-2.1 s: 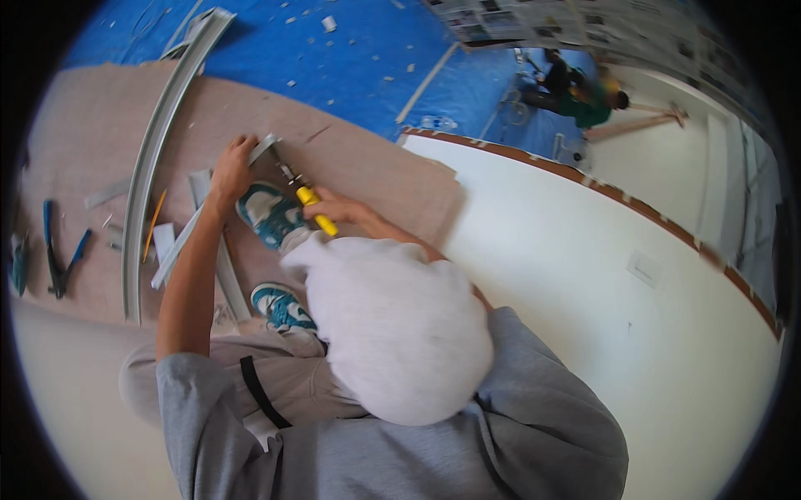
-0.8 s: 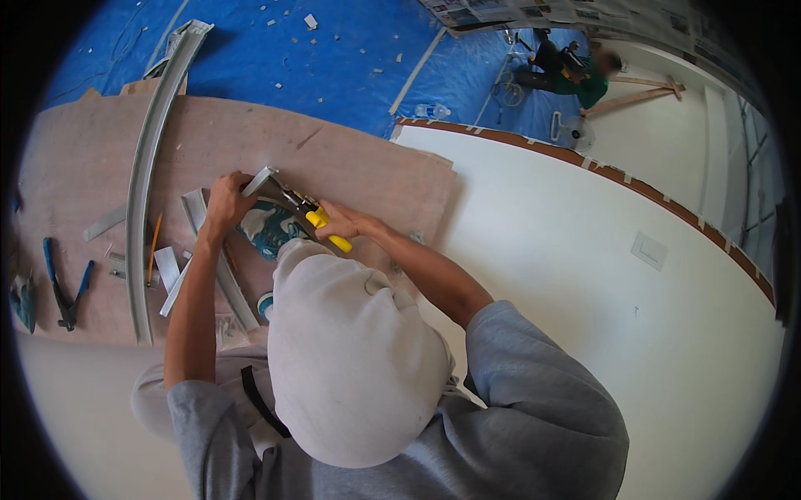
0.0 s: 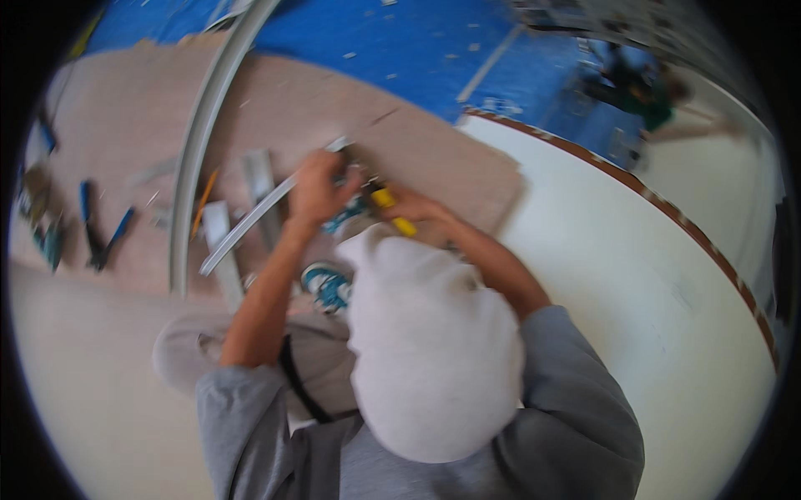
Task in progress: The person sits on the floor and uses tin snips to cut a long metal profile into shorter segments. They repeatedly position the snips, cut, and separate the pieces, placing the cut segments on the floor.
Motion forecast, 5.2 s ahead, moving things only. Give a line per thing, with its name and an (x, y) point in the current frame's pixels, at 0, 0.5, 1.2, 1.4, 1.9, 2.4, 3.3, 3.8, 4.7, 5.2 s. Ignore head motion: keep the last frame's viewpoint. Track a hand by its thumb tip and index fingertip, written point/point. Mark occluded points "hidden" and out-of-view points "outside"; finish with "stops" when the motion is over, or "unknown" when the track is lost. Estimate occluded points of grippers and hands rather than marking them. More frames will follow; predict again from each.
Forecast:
left hand: (359, 171)/(343, 168) (405, 180)/(400, 196) (391, 183)/(388, 185) (386, 179)/(386, 185) (392, 179)/(385, 188) (331, 158)/(321, 142) (327, 148)/(321, 143) (326, 146)/(318, 140) (408, 189)/(404, 187) (410, 185)/(403, 187)
right hand: (379, 215)/(374, 197) (389, 216)/(383, 213) (387, 217)/(381, 198) (389, 215)/(390, 199) (382, 218)/(386, 205) (371, 221)/(384, 206) (373, 215)/(380, 211) (382, 213)/(391, 205) stops

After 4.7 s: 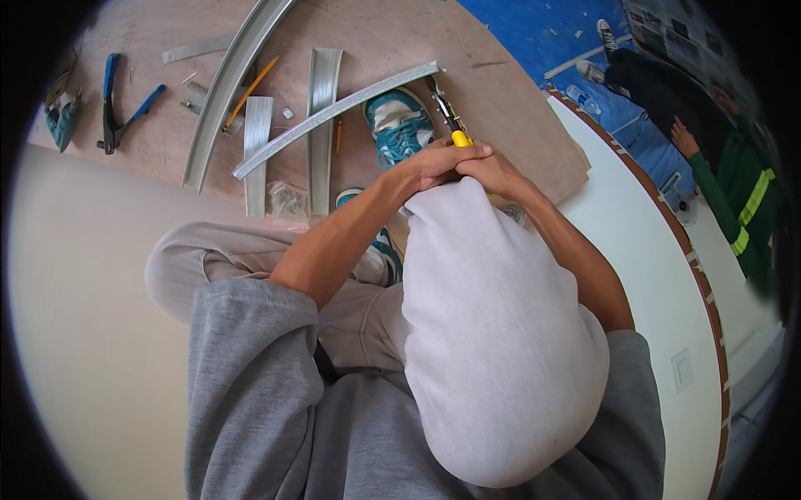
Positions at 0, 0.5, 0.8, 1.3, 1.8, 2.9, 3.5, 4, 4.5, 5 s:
yellow-handled tin snips: (456, 127) (457, 128) (457, 129) (457, 129) (442, 102) (368, 99) (316, 123) (296, 122) (300, 126) (310, 141)
medium-length metal channel profile: (333, 110) (331, 109) (332, 109) (331, 109) (288, 80) (183, 185) (189, 192) (193, 205) (200, 241) (197, 232)
left hand: (488, 149)/(479, 144) (492, 146)/(478, 143) (494, 146)/(481, 146) (408, 76)/(402, 63) (369, 47)/(357, 28) (204, 136)/(194, 120) (199, 148)/(176, 134) (197, 169)/(175, 147) (199, 206)/(196, 192) (192, 199)/(179, 176)
right hand: (458, 164)/(451, 155) (457, 161)/(455, 159) (457, 161)/(457, 160) (455, 160)/(459, 161) (441, 142)/(453, 145) (386, 150)/(379, 118) (350, 180)/(338, 112) (331, 174)/(321, 123) (341, 166)/(315, 128) (354, 197)/(326, 140)

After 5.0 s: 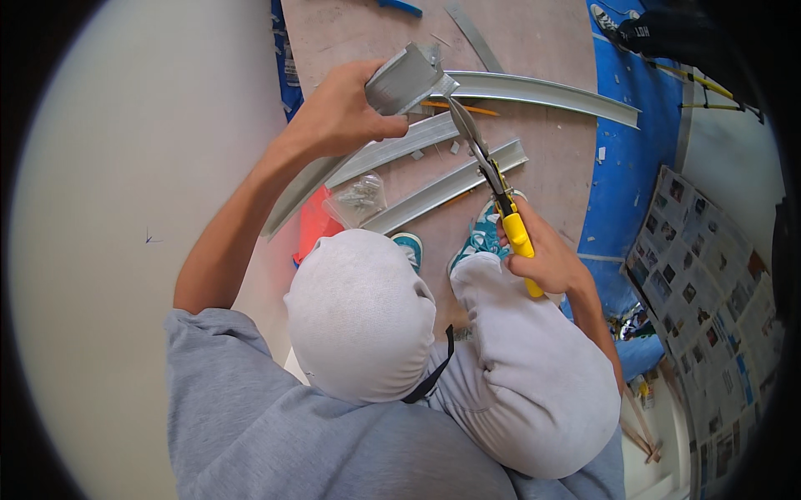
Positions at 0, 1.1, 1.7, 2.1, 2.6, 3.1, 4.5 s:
yellow-handled tin snips: (503, 200) (487, 190) (473, 190) (482, 189) (485, 190) (492, 196) (490, 196)
medium-length metal channel profile: (344, 144) (345, 163) (344, 176) (344, 169) (340, 169) (345, 171) (341, 176)
left hand: (394, 123)/(397, 92) (407, 141)/(407, 112) (411, 155)/(409, 127) (407, 159)/(412, 126) (404, 165)/(411, 135) (411, 169)/(420, 139) (405, 182)/(414, 155)
right hand: (508, 263)/(501, 207) (487, 245)/(492, 201) (468, 237)/(476, 207) (481, 241)/(481, 206) (480, 247)/(483, 213) (488, 254)/(492, 220) (481, 248)/(484, 217)

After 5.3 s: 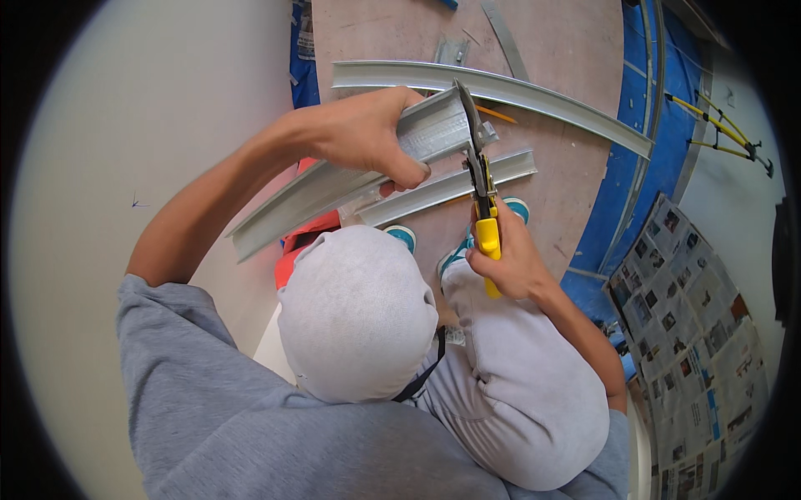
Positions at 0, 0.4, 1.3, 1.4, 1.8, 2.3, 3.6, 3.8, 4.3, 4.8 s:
yellow-handled tin snips: (483, 197) (484, 193) (479, 206) (482, 200) (493, 193) (488, 215) (511, 150) (513, 141) stops
medium-length metal channel profile: (344, 171) (333, 172) (328, 161) (327, 164) (281, 127) (289, 132) (298, 113) (319, 135) (316, 141) (342, 150)
small bent metal offcut: hidden hidden hidden hidden hidden hidden (454, 100) (472, 87) (491, 105) (507, 107)
left hand: (412, 180)/(408, 165) (407, 175)/(406, 157) (386, 182)/(381, 175) (384, 186)/(384, 179) (382, 128)/(386, 117) (369, 166)/(381, 136) (368, 103)/(395, 76) (393, 108)/(408, 85) (406, 131)/(412, 91) (430, 138)/(419, 93)
right hand: (468, 255)/(474, 224) (475, 249)/(478, 225) (474, 266)/(477, 232) (473, 265)/(477, 239) (492, 244)/(500, 188) (485, 279)/(490, 217) (516, 193)/(546, 155) (511, 175)/(544, 137) (483, 120)/(491, 113) (500, 112)/(496, 112)

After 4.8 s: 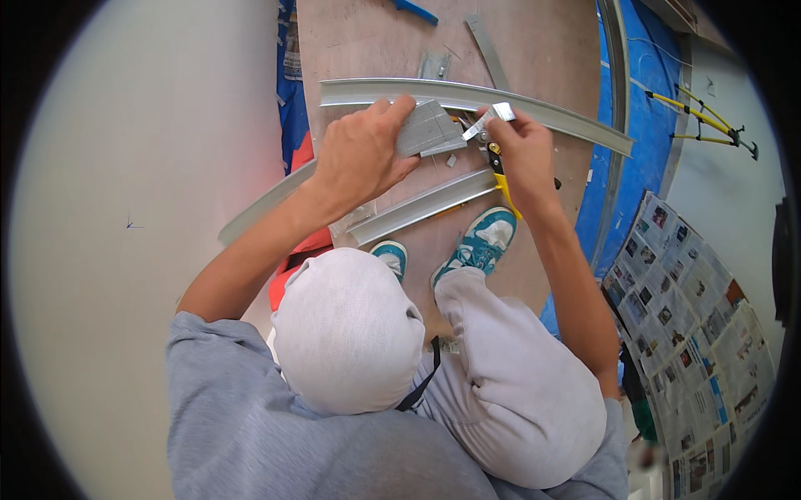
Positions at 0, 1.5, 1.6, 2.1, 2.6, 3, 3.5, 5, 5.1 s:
yellow-handled tin snips: (496, 157) (496, 157) (496, 157) (496, 157) (529, 132) (766, 235) (518, 464) (440, 307) (447, 296)
medium-length metal channel profile: (332, 169) (226, 140) (199, 118) (192, 138) (237, 125) (227, 109) (176, 128) (163, 219) (166, 217)
small bent metal offcut: (488, 119) (465, 63) stops
left hand: (416, 153)/(404, 110) (306, 73)/(310, 44) (295, 39)/(305, 11) (297, 65)/(309, 2) (322, 75)/(318, 2) (323, 68)/outside (264, 64)/(259, 1) (198, 135)/(233, 90) (207, 134)/(239, 85)
right hand: (482, 124)/(479, 124) (495, 198)/(527, 153) (499, 194)/(534, 154) (514, 208)/(540, 167) (547, 228)/(560, 176) (697, 290)/(695, 183) (487, 463)/(505, 166) (453, 336)/(493, 196) (455, 333)/(494, 194)

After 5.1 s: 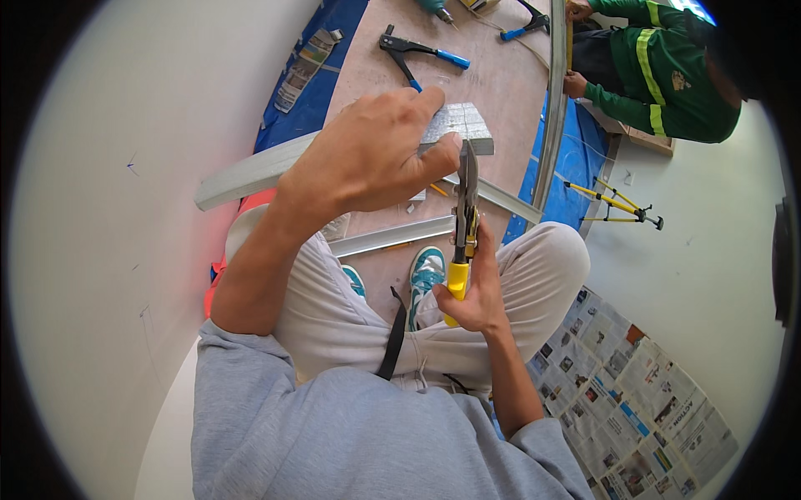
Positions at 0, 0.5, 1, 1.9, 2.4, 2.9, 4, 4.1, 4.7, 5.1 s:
yellow-handled tin snips: (464, 235) (461, 234) (450, 238) (450, 242) (441, 240) (428, 240) (401, 214) (401, 214) (438, 248) (448, 344)
medium-length metal channel profile: (332, 150) (324, 158) (322, 165) (328, 164) (316, 170) (307, 176) (329, 165) (329, 167) (335, 167) (312, 257)
left hand: (443, 138)/(418, 120) (482, 176)/(411, 134) (477, 175)/(407, 144) (477, 181)/(411, 147) (454, 145)/(395, 160) (436, 143)/(381, 163) (381, 187)/(394, 210) (382, 195)/(404, 216) (397, 180)/(395, 161) (368, 264)/(367, 244)
right hand: (439, 289)/(471, 210) (441, 278)/(469, 211) (427, 269)/(448, 219) (427, 275)/(444, 235) (421, 281)/(429, 257) (410, 283)/(417, 265) (386, 226)/(384, 234) (386, 226)/(383, 234) (417, 281)/(428, 267) (424, 388)/(424, 365)

